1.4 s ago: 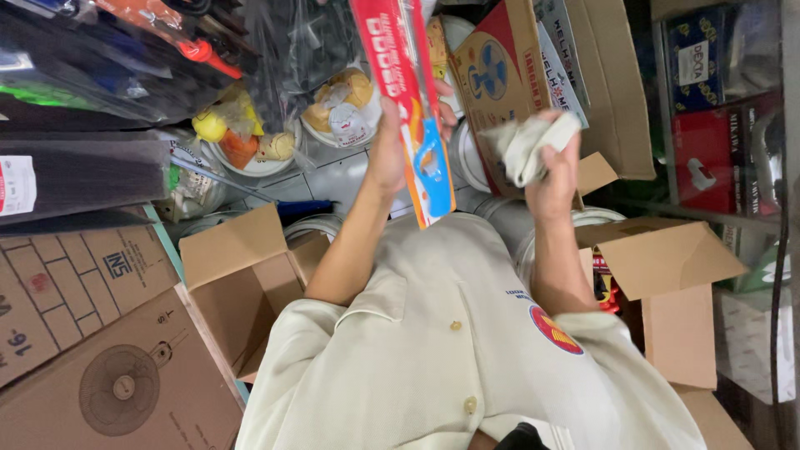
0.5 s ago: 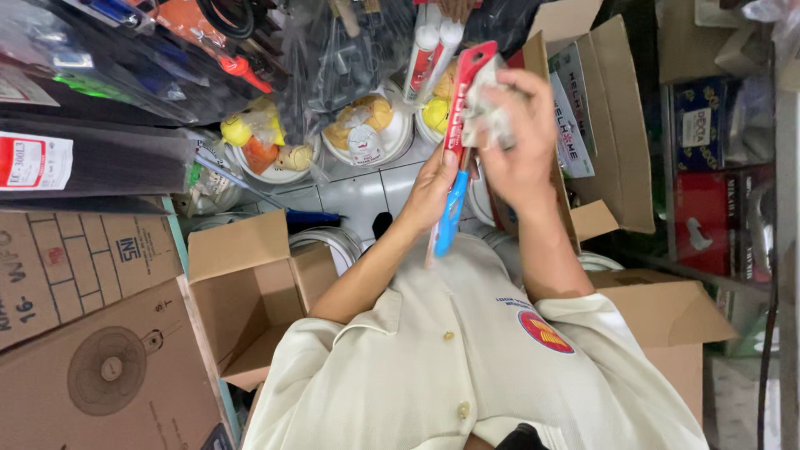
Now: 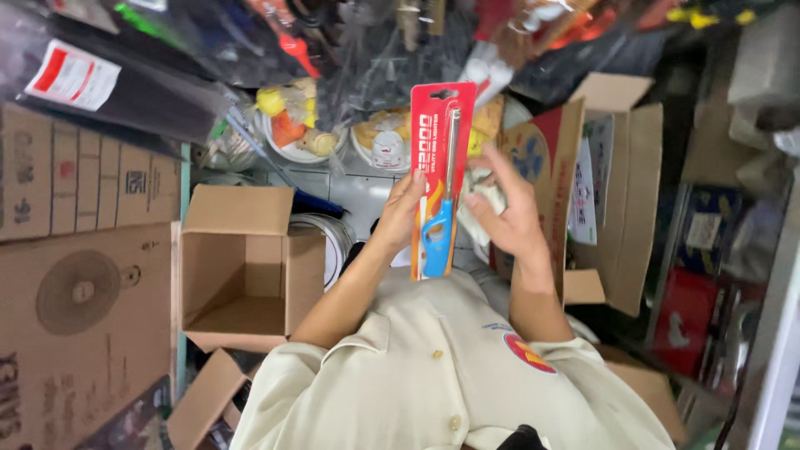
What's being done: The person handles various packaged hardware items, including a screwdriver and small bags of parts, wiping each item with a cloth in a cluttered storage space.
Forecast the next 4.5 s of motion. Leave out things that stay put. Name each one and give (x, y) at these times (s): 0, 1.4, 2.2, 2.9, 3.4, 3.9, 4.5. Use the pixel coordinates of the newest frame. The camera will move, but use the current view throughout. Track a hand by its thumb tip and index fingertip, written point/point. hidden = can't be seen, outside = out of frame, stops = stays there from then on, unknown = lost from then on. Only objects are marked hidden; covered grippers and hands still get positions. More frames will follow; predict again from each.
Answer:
blue utility lighter in red pack: (438, 177) outside outside outside outside hidden hidden
off-white wiping cloth: (481, 206) outside outside (419, 31) (528, 83) (661, 171) (669, 190)
left hand: (418, 172)/(444, 167) outside outside (397, 26)/outside (514, 67)/(537, 41) (614, 119)/(638, 101) (658, 121)/(675, 110)
right hand: (471, 198)/(488, 149) outside outside (416, 32)/(428, 2) (523, 75)/(536, 56) (669, 164)/(689, 150) (676, 174)/(683, 174)

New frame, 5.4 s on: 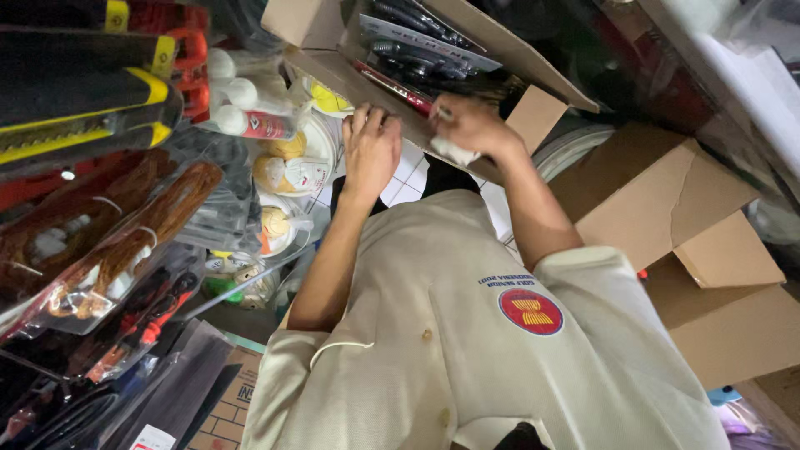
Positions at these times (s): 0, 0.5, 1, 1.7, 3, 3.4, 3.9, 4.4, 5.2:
red utility lighter in red pack: (402, 93) (402, 93) (395, 86) (407, 99) (302, 365) (298, 355) (308, 322) (296, 302) (309, 306)
off-white wiping cloth: (452, 145) hidden hidden hidden (321, 157) (338, 141) (394, 130) (371, 197) (403, 220)
left hand: (396, 132)/(396, 120) (388, 135)/(388, 114) (384, 135)/(385, 117) (379, 151)/(374, 128) (330, 155)/(346, 111) (332, 153)/(339, 108) (325, 139)/(333, 94) (337, 154)/(340, 113) (331, 144)/(372, 117)
right hand: (438, 130)/(436, 120) (438, 107)/(438, 103) (432, 102)/(432, 100) (462, 89)/(459, 87) (333, 173)/(313, 160) (338, 144)/(337, 123) (383, 125)/(398, 102) (366, 205)/(365, 184) (405, 229)/(387, 213)

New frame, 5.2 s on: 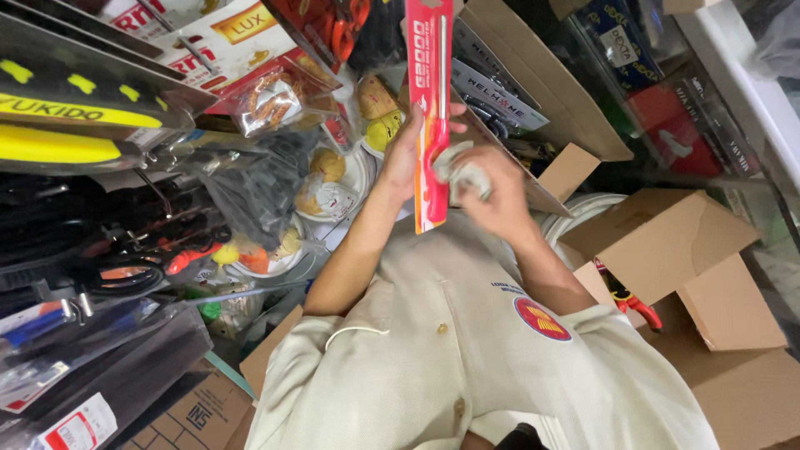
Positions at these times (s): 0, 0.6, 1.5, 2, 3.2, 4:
red utility lighter in red pack: (430, 112) (420, 101) (425, 90) (437, 102) (442, 139) (431, 159)
off-white wiping cloth: (462, 172) (500, 153) (454, 186) (493, 162) (511, 173) (456, 134)
left hand: (412, 107)/(447, 99) (397, 90)/(442, 78) (402, 79)/(435, 71) (418, 85)/(447, 83) (435, 136)/(447, 77) (383, 120)/(421, 87)
right hand: (460, 185)/(452, 160) (493, 158)/(495, 124) (462, 228)/(442, 192) (496, 181)/(497, 145) (499, 162)/(502, 146) (437, 193)/(423, 144)

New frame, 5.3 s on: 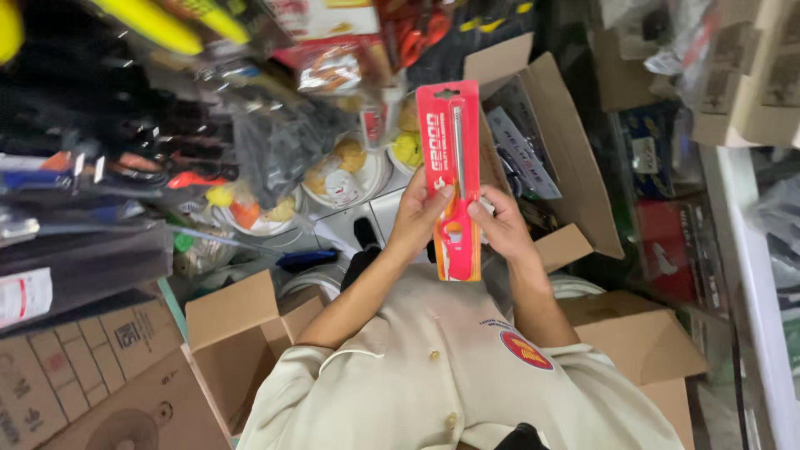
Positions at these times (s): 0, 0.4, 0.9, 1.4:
red utility lighter in red pack: (452, 179) (425, 202) (393, 223) (372, 145)
off-white wiping cloth: (485, 207) (479, 232) (446, 260) (442, 211)
left hand: (448, 186)/(448, 159) (421, 211)/(424, 198) (393, 227)/(392, 212) (399, 204)/(343, 180)
right hand: (470, 206)/(463, 201) (479, 210)/(489, 215) (432, 254)/(410, 234) (417, 213)/(396, 182)

